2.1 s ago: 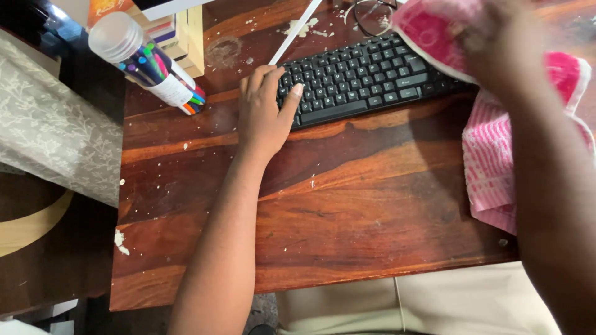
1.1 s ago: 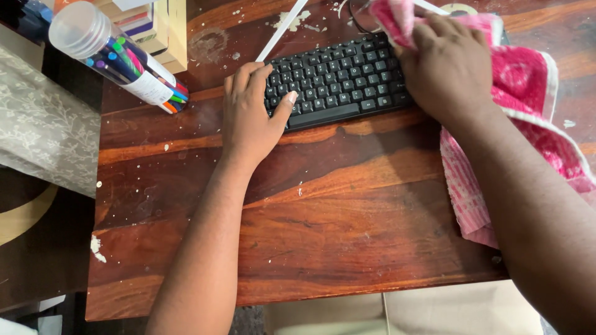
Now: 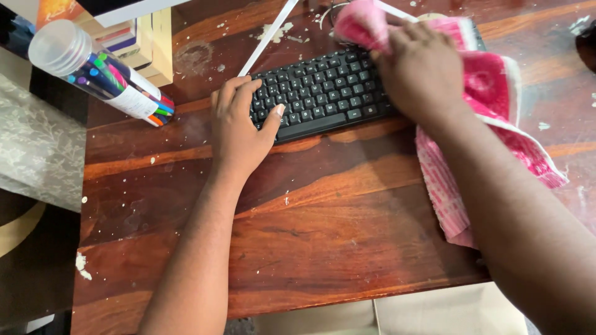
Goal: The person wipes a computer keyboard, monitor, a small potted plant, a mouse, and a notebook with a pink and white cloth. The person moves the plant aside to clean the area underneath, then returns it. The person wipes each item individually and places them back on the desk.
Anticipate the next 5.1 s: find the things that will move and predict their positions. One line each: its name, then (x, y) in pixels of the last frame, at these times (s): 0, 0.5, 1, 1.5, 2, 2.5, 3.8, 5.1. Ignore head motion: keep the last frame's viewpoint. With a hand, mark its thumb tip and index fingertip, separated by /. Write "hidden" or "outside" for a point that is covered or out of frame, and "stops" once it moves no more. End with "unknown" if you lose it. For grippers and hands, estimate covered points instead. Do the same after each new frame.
pink and white cloth: (475, 102) (460, 94) (461, 113) (463, 140) (460, 139) (448, 127) outside outside
left hand: (278, 110)/(258, 82) (277, 109)/(256, 82) (271, 104)/(251, 82) (263, 109)/(250, 94) (261, 110)/(251, 101) (256, 105)/(248, 95) outside outside
right hand: (375, 52)/(392, 34) (348, 80)/(364, 38) (369, 64)/(401, 23) (385, 97)/(396, 87) (379, 104)/(389, 88) (395, 92)/(403, 81) outside outside

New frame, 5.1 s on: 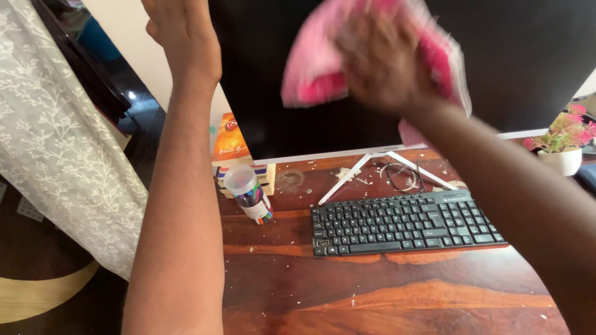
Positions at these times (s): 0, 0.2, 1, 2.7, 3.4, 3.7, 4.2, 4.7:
pink and white cloth: (377, 56) (420, 31) (535, 58) (573, 175) (470, 186) (471, 185) (547, 223) (543, 234)
bundled black cable: (490, 157) (490, 157) (490, 157) (490, 157) (490, 157) (490, 157) (490, 157) (511, 148)
left hand: outside outside outside (293, 90)/(252, 74) (364, 199)/(339, 178) (362, 199)/(341, 184) (386, 202)/(379, 194) (519, 176)/(515, 153)
right hand: (355, 67)/(343, 39) (346, 23)/outside (511, 25)/outside outside (424, 171)/(430, 170) (442, 178)/(431, 163) (532, 209)/(533, 207) (530, 205)/(528, 210)

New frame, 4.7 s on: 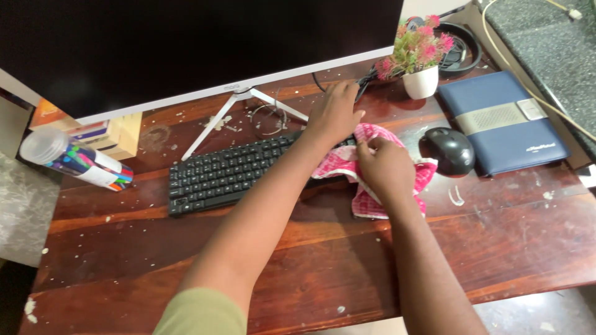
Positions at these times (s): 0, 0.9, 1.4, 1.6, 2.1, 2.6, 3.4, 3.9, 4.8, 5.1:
pink and white cloth: (377, 169) (384, 158) (397, 161) (400, 164) (405, 169) (411, 154) (345, 155) (335, 165) (320, 174) (323, 173)
small plant with pink flowers in white pot: (418, 61) (418, 61) (418, 61) (418, 52) (418, 56) (439, 57) (268, 125) (260, 133) (247, 121) (268, 129)
bundled black cable: (361, 86) (339, 67) (331, 78) stops
left hand: (362, 114)/(355, 90) (331, 73)/(332, 70) (389, 99)/(368, 89) (436, 70)/(393, 78) (434, 74)/(422, 83) (431, 90)/(421, 68) (289, 163)/(280, 149) (280, 164)/(267, 144) (273, 159)/(260, 142) (285, 171)/(277, 153)
right hand: (361, 142)/(368, 147) (358, 137)/(365, 146) (356, 141)/(363, 143) (354, 144)/(363, 149) (353, 148)/(363, 152) (451, 124)/(449, 123) (298, 144)/(298, 132) (306, 144)/(301, 136) (277, 151)/(275, 148) (294, 136)/(288, 130)

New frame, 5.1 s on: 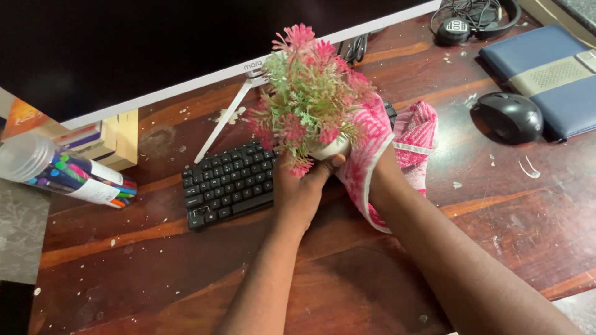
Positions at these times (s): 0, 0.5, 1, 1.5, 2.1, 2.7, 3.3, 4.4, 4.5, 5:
pink and white cloth: (386, 154) (376, 160) (368, 162) (379, 153) (377, 158) (366, 164) (354, 179) (354, 161) (356, 167) (357, 182)
small plant with pink flowers in white pot: (312, 107) (314, 107) (295, 128) (290, 132) (299, 133) (284, 138) (287, 125) (266, 125) (275, 119) (279, 114)
left hand: (341, 156)/(327, 135) (332, 157)/(314, 134) (314, 159)/(302, 139) (307, 154)/(299, 141) (326, 169)/(320, 153) (328, 158)/(313, 137) (312, 151)/(299, 127) (306, 145)/(290, 126) (301, 144)/(292, 127) (301, 151)/(296, 125)
right hand: (345, 112)/(335, 106) (326, 125)/(312, 117) (321, 137)/(310, 121) (344, 138)/(343, 119) (353, 116)/(342, 117) (346, 122)/(334, 129) (347, 118)/(331, 138) (364, 111)/(342, 121) (363, 113)/(341, 113) (336, 123)/(323, 105)

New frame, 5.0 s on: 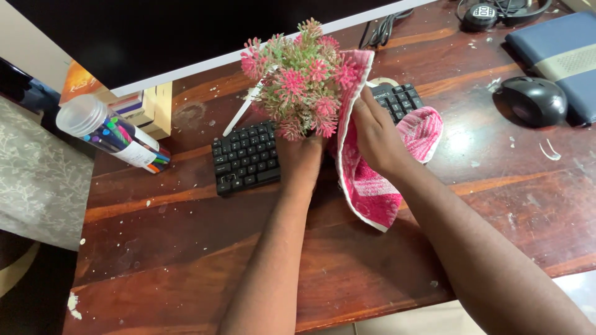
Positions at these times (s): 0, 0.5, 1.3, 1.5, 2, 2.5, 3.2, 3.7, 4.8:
pink and white cloth: (372, 154) (368, 169) (360, 164) (360, 166) (355, 175) (363, 173) (363, 174) (364, 177) (367, 168)
small plant with pink flowers in white pot: (301, 88) (274, 93) (296, 75) (294, 78) (299, 82) (307, 79) (318, 81) (308, 80) (319, 76)
left hand: (320, 125)/(316, 100) (307, 116)/(290, 102) (319, 117)/(281, 105) (316, 112)/(280, 110) (323, 112)/(283, 110) (324, 113)/(293, 110) (331, 120)/(313, 111) (324, 115)/(292, 112) (343, 120)/(317, 114)
right hand: (355, 96)/(343, 80) (333, 132)/(327, 109) (333, 121)/(334, 91) (337, 119)/(335, 108) (339, 119)/(339, 120) (344, 115)/(341, 120) (353, 112)/(344, 130) (345, 114)/(337, 125) (358, 94)/(340, 111)

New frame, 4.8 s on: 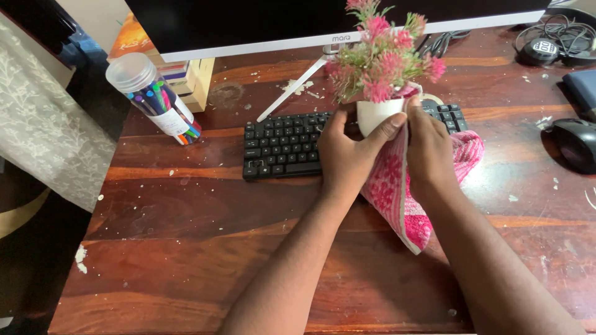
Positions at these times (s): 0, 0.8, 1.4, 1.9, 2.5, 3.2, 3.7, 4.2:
pink and white cloth: (405, 177) (393, 175) (388, 178) (398, 185) (401, 173) (398, 168) (399, 168) (408, 170)
small plant with pink flowers in white pot: (382, 74) (355, 66) (351, 71) (391, 81) (390, 76) (364, 71) (355, 67) (394, 73)
left hand: (397, 122)/(367, 112) (373, 107)/(347, 102) (358, 110)/(340, 93) (401, 127)/(381, 106) (393, 120)/(368, 99) (388, 113)/(353, 96) (373, 105)/(352, 97) (401, 121)/(380, 95)
right hand: (414, 101)/(389, 115) (399, 115)/(379, 115) (386, 120)/(367, 119) (432, 105)/(391, 99) (444, 100)/(383, 93) (422, 105)/(374, 98) (428, 104)/(382, 99) (450, 94)/(383, 86)

